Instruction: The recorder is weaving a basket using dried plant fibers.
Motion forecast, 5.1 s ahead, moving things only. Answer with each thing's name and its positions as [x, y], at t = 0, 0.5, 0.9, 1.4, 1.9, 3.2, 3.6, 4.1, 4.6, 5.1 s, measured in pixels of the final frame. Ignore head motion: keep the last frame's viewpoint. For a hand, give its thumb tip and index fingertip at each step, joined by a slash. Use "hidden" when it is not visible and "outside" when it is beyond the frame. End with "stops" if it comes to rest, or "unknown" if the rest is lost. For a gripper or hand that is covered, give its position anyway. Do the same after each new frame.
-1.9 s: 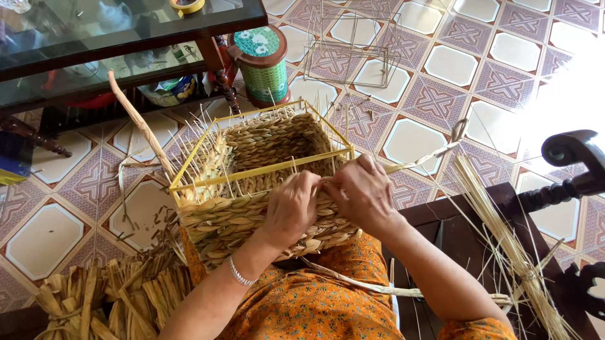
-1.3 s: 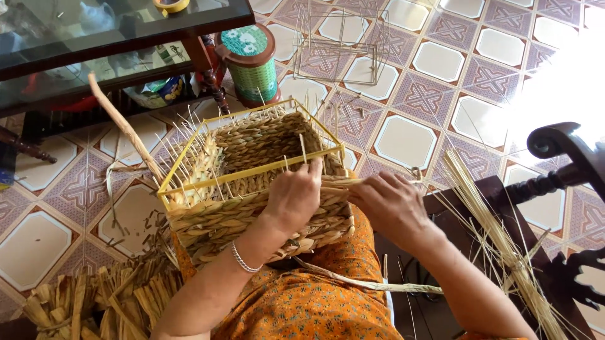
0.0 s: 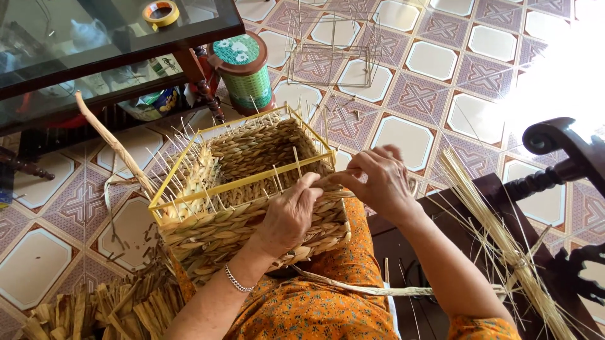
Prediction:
long dried fiber weaving strand: [333, 178] [349, 185] [422, 169] [341, 143] [371, 162] [368, 223] [305, 184] [294, 176] [385, 169] [372, 191]
left hand: [316, 191]/[314, 189] [319, 175]/[319, 151] [323, 189]/[329, 169] [323, 177]/[316, 164] [320, 193]/[325, 172] [321, 180]/[323, 166] [317, 175]/[318, 169] [287, 176]/[288, 165] [259, 200]/[248, 180] [313, 218]/[311, 195]
right hand: [333, 180]/[351, 173] [357, 191]/[362, 171] [369, 175]/[378, 164] [349, 174]/[350, 168] [334, 166]/[335, 166] [349, 179]/[339, 165] [400, 153]/[383, 160] [413, 155]/[396, 157] [415, 163]/[414, 164] [413, 179]/[418, 188]

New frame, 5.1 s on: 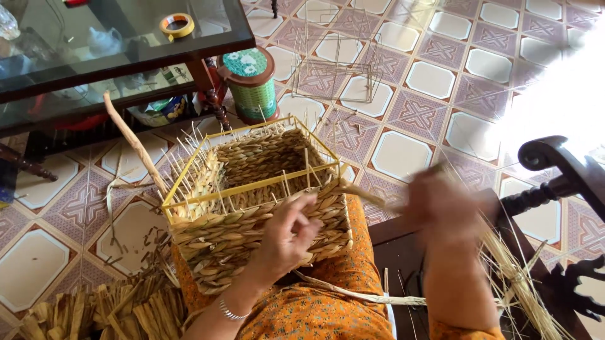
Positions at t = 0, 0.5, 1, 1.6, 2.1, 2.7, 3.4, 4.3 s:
woven basket with yellow wire rim: [258, 201] [259, 201] [260, 199] [259, 206] [257, 207] [257, 206] [259, 205] [277, 202]
long dried fiber weaving strand: [376, 200] [268, 235] [267, 237] [324, 271] [335, 258] [335, 253] [306, 283] [208, 255]
left hand: [320, 223]/[318, 201] [310, 211]/[318, 198] [304, 213]/[316, 202] [337, 248]/[342, 227] [328, 193]/[326, 171] [334, 206]/[337, 204] [335, 231]/[337, 210] [205, 260]/[210, 260]
right hand: [416, 189]/[421, 199] [342, 221]/[354, 225] [352, 182]/[347, 182] [340, 179]/[341, 169] [340, 180]/[327, 177] [345, 183]/[342, 181] [343, 190]/[339, 179] [349, 185]/[353, 186]

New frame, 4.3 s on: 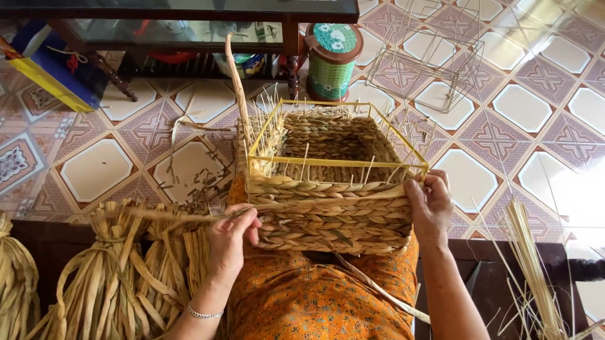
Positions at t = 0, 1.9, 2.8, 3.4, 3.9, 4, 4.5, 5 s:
large black-handled scissors: hidden [458, 287] [483, 276] [400, 198] [408, 199] [409, 199] [406, 196] [350, 198]
long dried fiber weaving strand: [255, 210] hidden [284, 211] [280, 215] [279, 217] stops
right hand: [409, 183]/[412, 185] [446, 310]/[460, 315] [471, 294]/[487, 248] [402, 240]/[420, 187] [418, 237]/[427, 190] [418, 235]/[426, 188] [415, 231]/[417, 190] [370, 231]/[366, 184]

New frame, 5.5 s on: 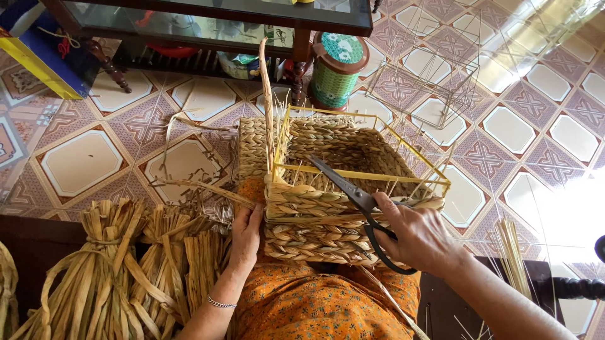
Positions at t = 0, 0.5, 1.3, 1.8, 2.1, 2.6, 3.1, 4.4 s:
woven basket with yellow wire rim: [342, 189] [353, 183] [303, 137] [292, 133] [285, 136] [332, 126] [335, 144] [336, 133]
large black-handled scissors: [364, 201] [492, 218] [394, 167] [401, 163] [376, 161] [453, 147] [449, 159] [337, 165]
long dried fiber weaving strand: [291, 220] [306, 212] [283, 126] hidden hidden hidden hidden hidden
left hand: [259, 208]/[268, 210] [252, 201]/[258, 208] [285, 184]/[252, 153] [255, 142]/[226, 107] [227, 140]/[206, 109] [241, 128]/[228, 105] [267, 136]/[270, 124] [285, 124]/[283, 126]
right hand: [379, 232]/[379, 190] [456, 229]/[482, 210] [373, 172]/[387, 157] [386, 160]/[396, 156] [368, 161]/[372, 159] [437, 147]/[447, 140] [430, 164]/[442, 156] [348, 177]/[343, 153]

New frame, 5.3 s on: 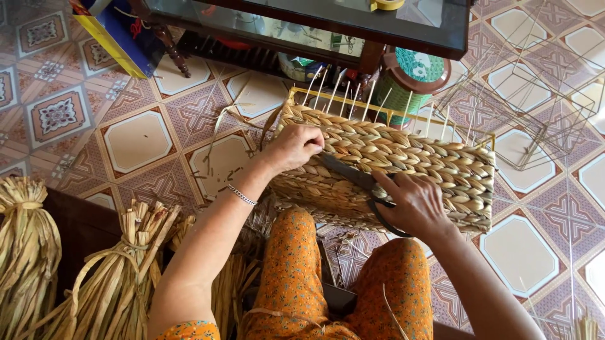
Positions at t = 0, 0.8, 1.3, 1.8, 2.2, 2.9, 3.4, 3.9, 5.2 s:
woven basket with yellow wire rim: [383, 165] [383, 174] [379, 176] [380, 180] [381, 184] [382, 181] [379, 184] [362, 183] [423, 161]
large black-handled scissors: [369, 185] [359, 195] [358, 168] [355, 185] [359, 190] [340, 174] [340, 198] [454, 222] outside
left hand: [322, 145]/[319, 150] [323, 135]/[324, 137] [316, 136]/[315, 137] [266, 110]/[270, 107] [302, 144]/[296, 146] [283, 125]/[278, 133] [302, 125]/[293, 128] [276, 119]/[273, 114] [283, 143]/[283, 138]
right hand: [377, 200]/[377, 171] [368, 211]/[366, 178] [370, 186]/[364, 153] [369, 204]/[362, 169] [364, 206]/[363, 170] [352, 193]/[346, 160] [352, 220]/[340, 180] [444, 224]/[462, 207] [569, 269]/outside

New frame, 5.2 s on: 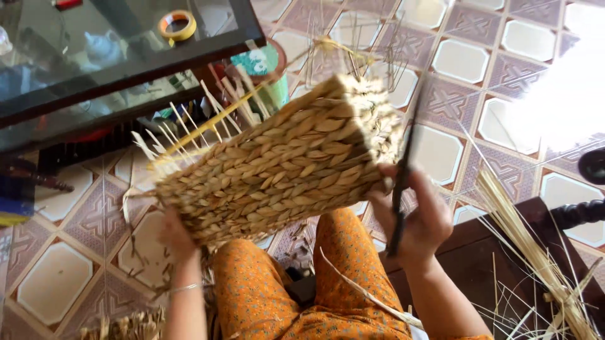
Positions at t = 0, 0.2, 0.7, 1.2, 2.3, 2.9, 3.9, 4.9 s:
woven basket with yellow wire rim: [274, 161] [319, 145] [309, 160] [313, 216] [311, 243] [309, 246] [314, 242] [301, 259]
large black-handled scissors: [404, 175] [320, 216] [172, 300] outside [365, 242] [361, 231] [374, 212] [361, 219]
left hand: [177, 212]/[178, 206] [217, 204]/[224, 201] [211, 210]/[209, 196] [220, 280]/[210, 242] [228, 302]/[208, 269] [231, 301]/[209, 269] [232, 288]/[202, 260] [260, 181]/[253, 168]
right hand: [378, 186]/[405, 158] [341, 229]/[351, 194] [209, 295]/[184, 272] outside/[201, 317] [368, 280]/[366, 228] [369, 255]/[369, 226] [381, 253]/[381, 198] [366, 255]/[363, 200]

